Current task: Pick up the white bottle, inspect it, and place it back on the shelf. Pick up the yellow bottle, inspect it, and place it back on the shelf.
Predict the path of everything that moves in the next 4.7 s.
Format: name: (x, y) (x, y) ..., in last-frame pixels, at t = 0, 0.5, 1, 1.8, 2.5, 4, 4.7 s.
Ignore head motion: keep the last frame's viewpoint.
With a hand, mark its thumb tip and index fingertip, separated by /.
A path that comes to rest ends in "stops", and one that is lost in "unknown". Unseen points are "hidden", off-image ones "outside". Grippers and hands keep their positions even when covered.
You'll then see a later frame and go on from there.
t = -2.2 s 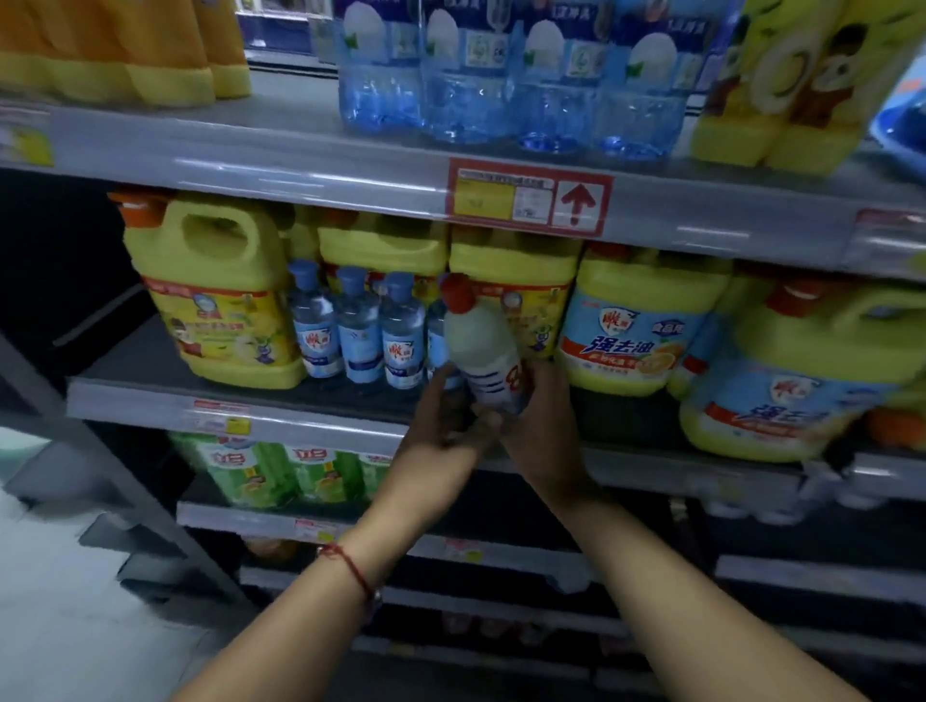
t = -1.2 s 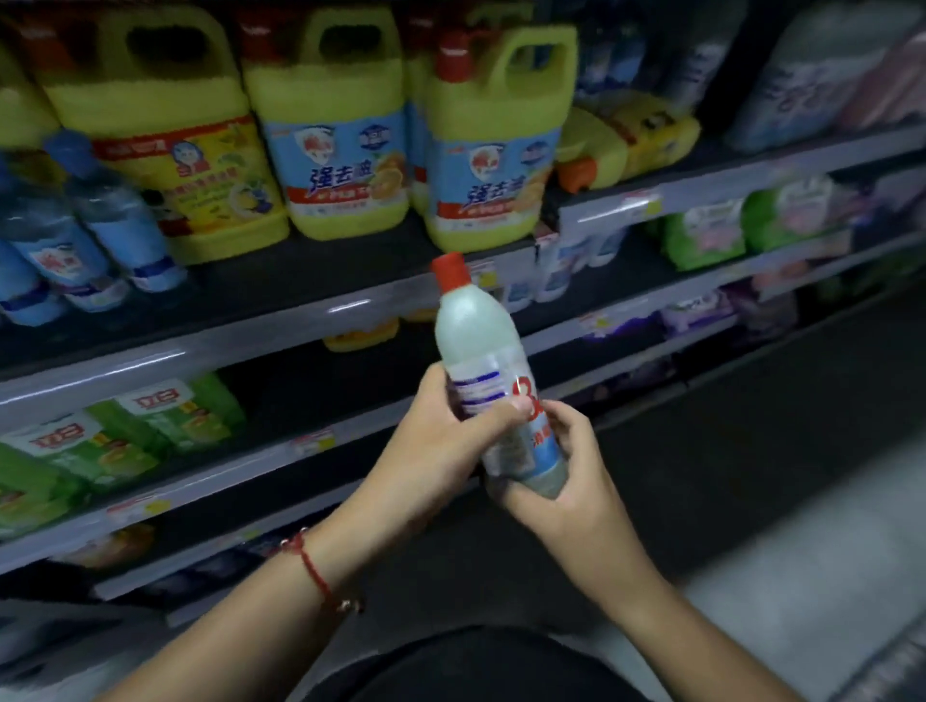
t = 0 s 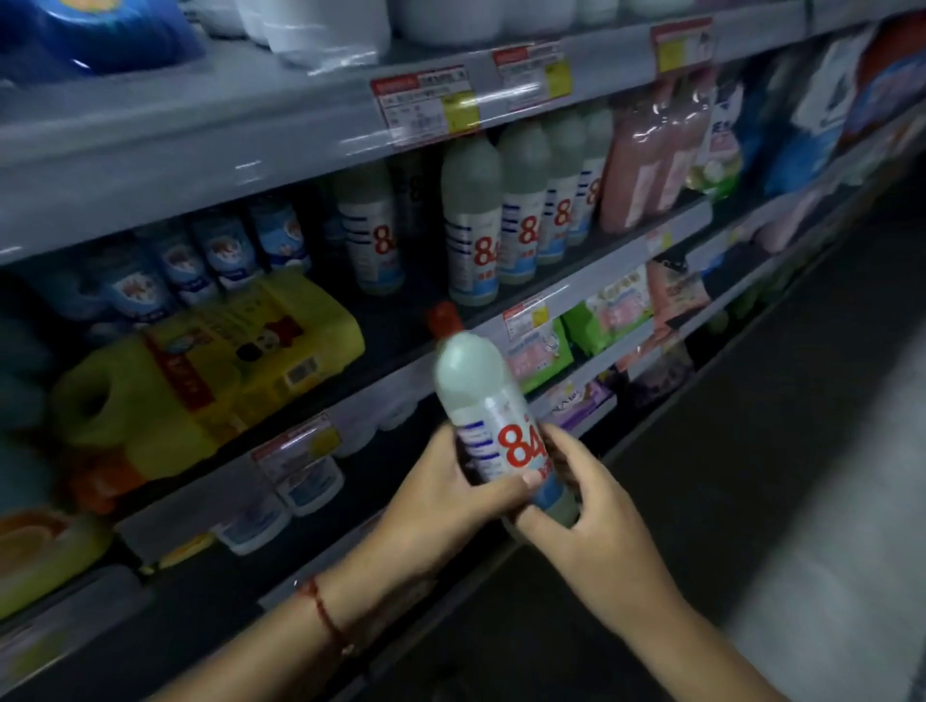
white 84 bottle with red cap: (499, 424) (438, 300) (414, 253) (421, 241) stops
yellow detergent jug with orange pump: (217, 376) (217, 376) (217, 376) (217, 376) (227, 363) (237, 566) outside
left hand: (537, 479)/(510, 425) (482, 341)/(459, 321) (437, 303)/(394, 266) (419, 370)/(370, 311) (229, 490)/(146, 432) (193, 602)/(177, 565) outside
right hand: (513, 515)/(523, 421) (476, 374)/(476, 333) (456, 321)/(437, 258) (459, 355)/(414, 267) (285, 392)/(309, 294) (347, 633)/(288, 589) (522, 690)/outside

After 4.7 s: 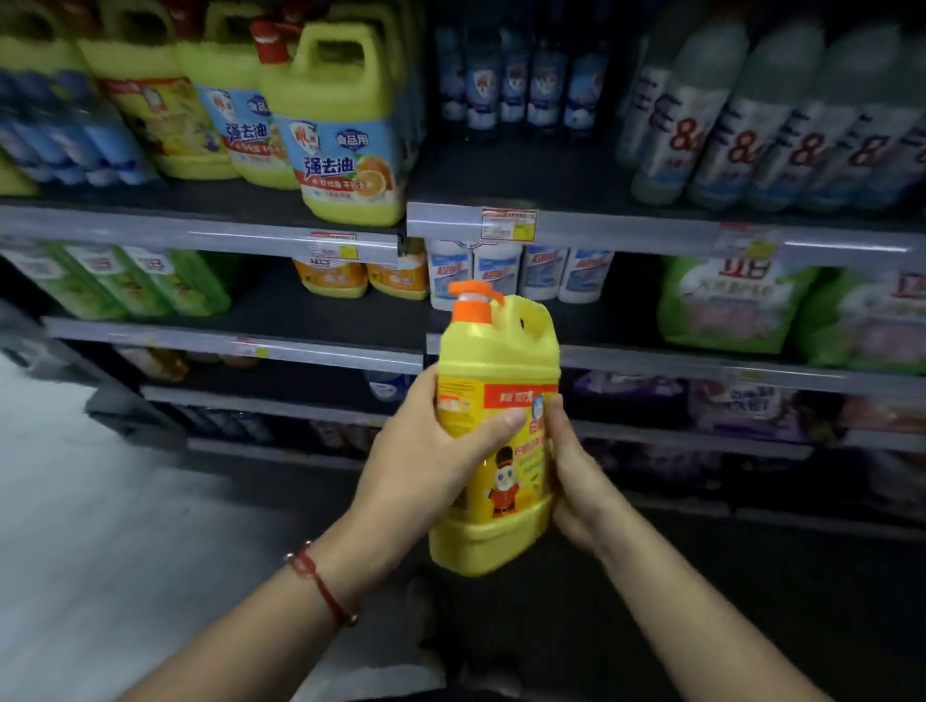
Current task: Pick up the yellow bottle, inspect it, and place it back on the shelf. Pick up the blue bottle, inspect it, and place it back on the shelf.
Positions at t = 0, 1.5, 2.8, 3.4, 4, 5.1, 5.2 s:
yellow detergent jug with orange pump: (495, 434) (105, 243) (228, 126) stops
small blue bottle: (110, 133) (110, 133) (110, 133) (110, 133) (127, 151) (200, 458) (267, 502)
small blue bottle: (80, 133) (80, 133) (80, 133) (80, 133) (13, 141) (184, 435) (244, 446)
left hand: (523, 408)/(479, 366) (96, 276)/(84, 235) (149, 173)/(141, 136) (72, 144)/(19, 69) (9, 143)/outside (172, 450)/(223, 423) (225, 485)/(265, 419)
right hand: (543, 396)/(499, 408) (143, 248)/(157, 227) (165, 223)/(194, 154) (58, 134)/(52, 60) (83, 135)/(116, 121) (175, 445)/(198, 439) (233, 489)/(260, 483)

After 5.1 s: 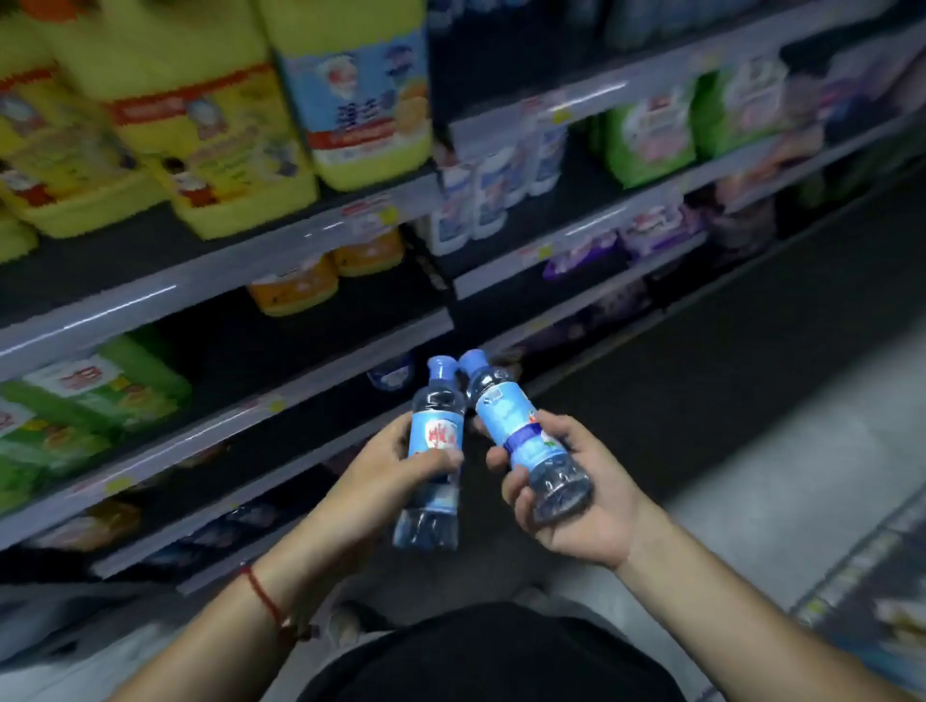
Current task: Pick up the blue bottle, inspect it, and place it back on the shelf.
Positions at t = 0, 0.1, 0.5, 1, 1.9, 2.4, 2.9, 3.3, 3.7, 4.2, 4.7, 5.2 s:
small blue bottle: (521, 434) (590, 431) (661, 369) (573, 108) (415, 18) (421, 23) stops
small blue bottle: (434, 456) (512, 415) (530, 347) (443, 225) (451, 190) (503, 140) (478, 2) (453, 14) (464, 16) stops
left hand: (467, 460)/(460, 418) (533, 453)/(525, 371) (550, 379)/(517, 304) (463, 183)/(454, 220) (447, 155)/(443, 163) (520, 105)/(490, 125) (499, 172)/(455, 126) (486, 201)/(452, 132) (451, 195)/(395, 127) (241, 323)/(138, 279) outside outside
right hand: (518, 427)/(476, 436) (574, 434)/(545, 435) (642, 404)/(656, 369) (568, 116)/(544, 118) (413, 78)/(410, 36) (515, 182)/(500, 183) (477, 69)/(476, 46) (459, 86)/(458, 56) (514, 97)/(488, 40) (287, 255)/(213, 177) outside outside

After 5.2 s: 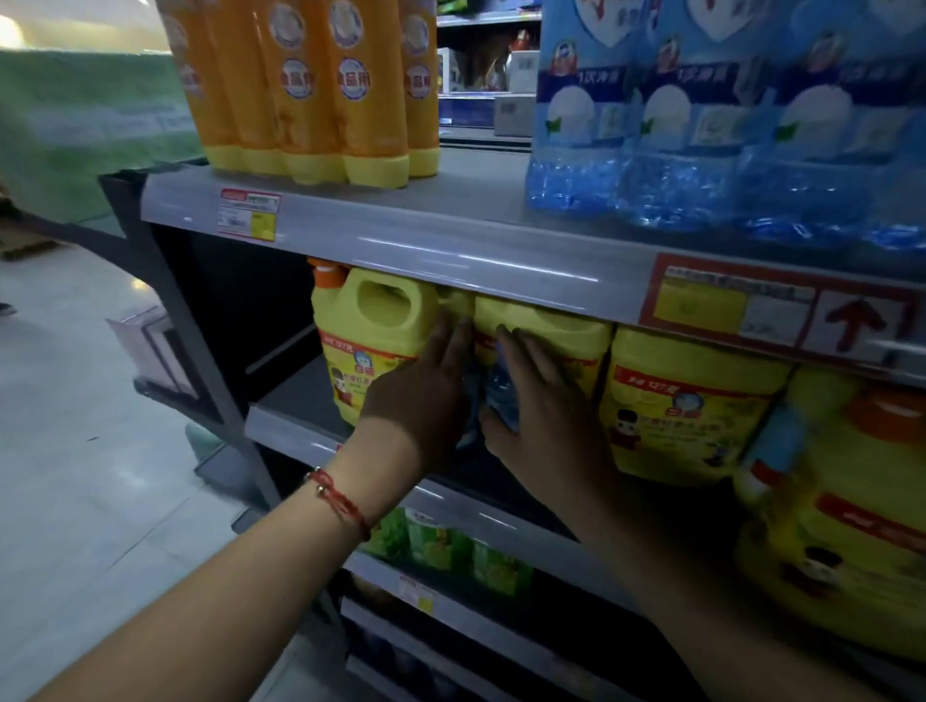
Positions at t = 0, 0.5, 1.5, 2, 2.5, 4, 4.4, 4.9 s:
small blue bottle: (502, 391) (526, 415) outside outside hidden hidden outside outside
small blue bottle: (469, 394) (460, 404) outside outside hidden hidden hidden hidden
left hand: (469, 392)/(464, 307) (471, 428)/(456, 367) (439, 628)/(459, 699) outside unknown
right hand: (478, 401)/(499, 330) (491, 417)/(527, 366) outside outside unknown

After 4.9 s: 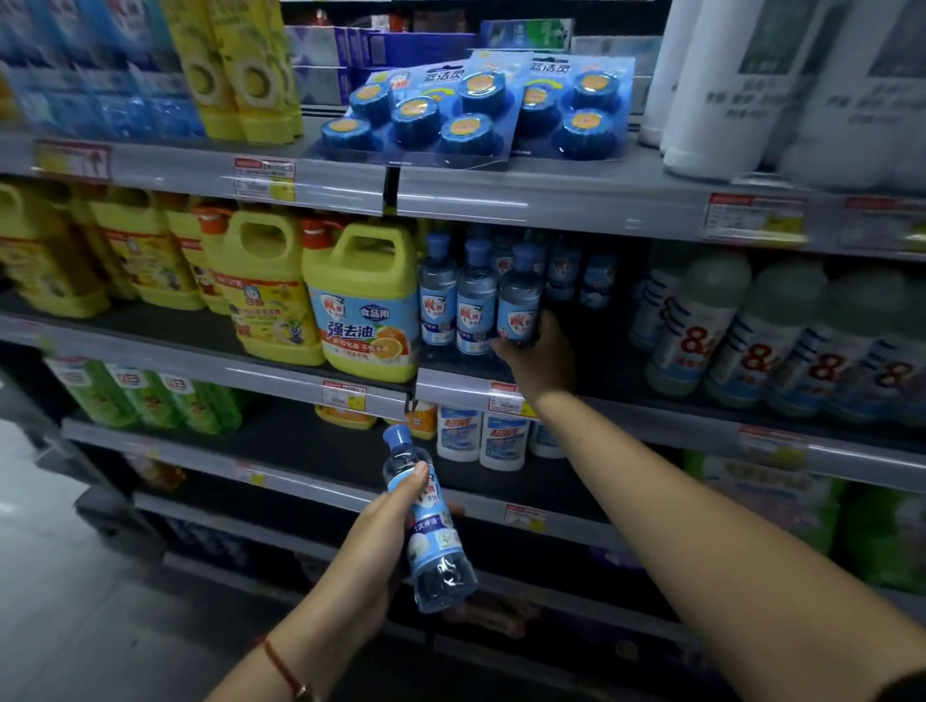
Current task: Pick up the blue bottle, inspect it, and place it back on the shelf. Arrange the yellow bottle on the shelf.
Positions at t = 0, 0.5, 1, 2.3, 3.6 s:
small blue bottle: (427, 521) (476, 498) (561, 377) (323, 291) hidden
left hand: (431, 468)/(444, 483) (483, 460)/(490, 466) (526, 457)/(500, 413) outside outside
right hand: (491, 343)/(518, 318) (469, 509)/(479, 488) (542, 418)/(553, 383) (46, 123)/outside outside

